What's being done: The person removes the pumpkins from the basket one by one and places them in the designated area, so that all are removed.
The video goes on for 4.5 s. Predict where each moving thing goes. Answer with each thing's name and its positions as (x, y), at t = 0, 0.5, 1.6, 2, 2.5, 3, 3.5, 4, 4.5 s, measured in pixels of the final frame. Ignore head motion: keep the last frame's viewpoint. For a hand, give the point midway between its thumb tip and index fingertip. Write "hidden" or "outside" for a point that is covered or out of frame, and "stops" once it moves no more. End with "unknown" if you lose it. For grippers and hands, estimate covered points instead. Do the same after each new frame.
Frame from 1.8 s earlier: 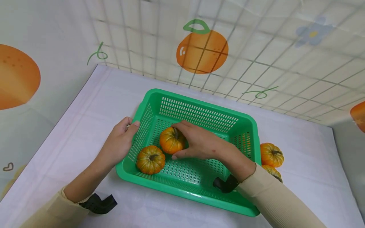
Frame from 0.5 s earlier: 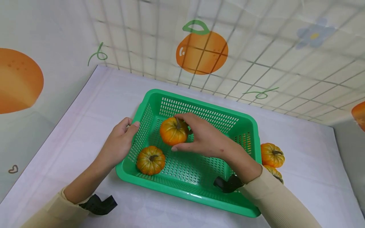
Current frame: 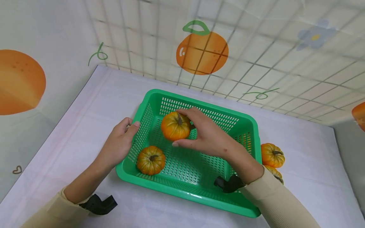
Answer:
small orange pumpkin: (176, 127) (178, 123) (184, 119) (189, 114) (209, 117) (220, 128) (235, 139) (250, 150) (267, 160)
right hand: (187, 127) (189, 123) (195, 119) (200, 114) (218, 117) (227, 129) (242, 139) (257, 148) (273, 156)

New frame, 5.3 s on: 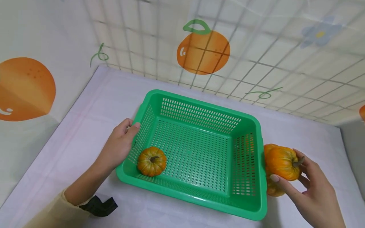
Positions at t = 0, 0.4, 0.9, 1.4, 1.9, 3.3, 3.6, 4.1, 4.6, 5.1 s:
small orange pumpkin: (283, 163) (285, 166) (285, 166) (279, 166) (279, 170) (276, 170) (277, 170) stops
right hand: (289, 160) (292, 162) (291, 162) (285, 163) (284, 168) (285, 165) (284, 166) (287, 165) (285, 162) (245, 155)

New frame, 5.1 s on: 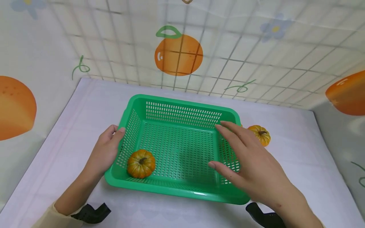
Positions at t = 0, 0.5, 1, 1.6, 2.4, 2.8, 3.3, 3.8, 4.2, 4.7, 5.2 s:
right hand: (224, 144) (182, 151) (159, 152) (159, 159) (158, 161) (158, 161) (157, 161) (157, 160) (158, 160) (160, 159) (159, 156)

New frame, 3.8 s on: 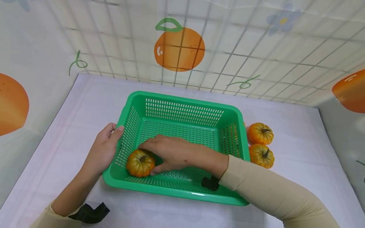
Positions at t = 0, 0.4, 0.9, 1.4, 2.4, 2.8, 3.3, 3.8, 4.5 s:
small orange pumpkin: (140, 163) (141, 163) (143, 161) (143, 159) (142, 155) (142, 151) (145, 146) (150, 138) (166, 133)
right hand: (158, 159) (158, 159) (160, 158) (159, 155) (159, 152) (160, 148) (163, 144) (169, 137) (185, 132)

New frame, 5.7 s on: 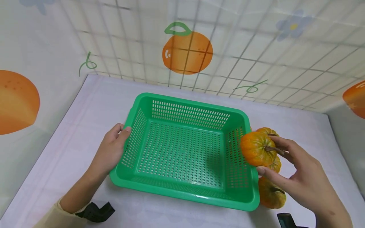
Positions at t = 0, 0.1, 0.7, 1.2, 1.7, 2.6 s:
small orange pumpkin: (258, 149) (264, 149) (284, 149) (288, 149) (288, 150) (288, 156)
right hand: (270, 151) (276, 150) (296, 150) (299, 150) (300, 152) (301, 157)

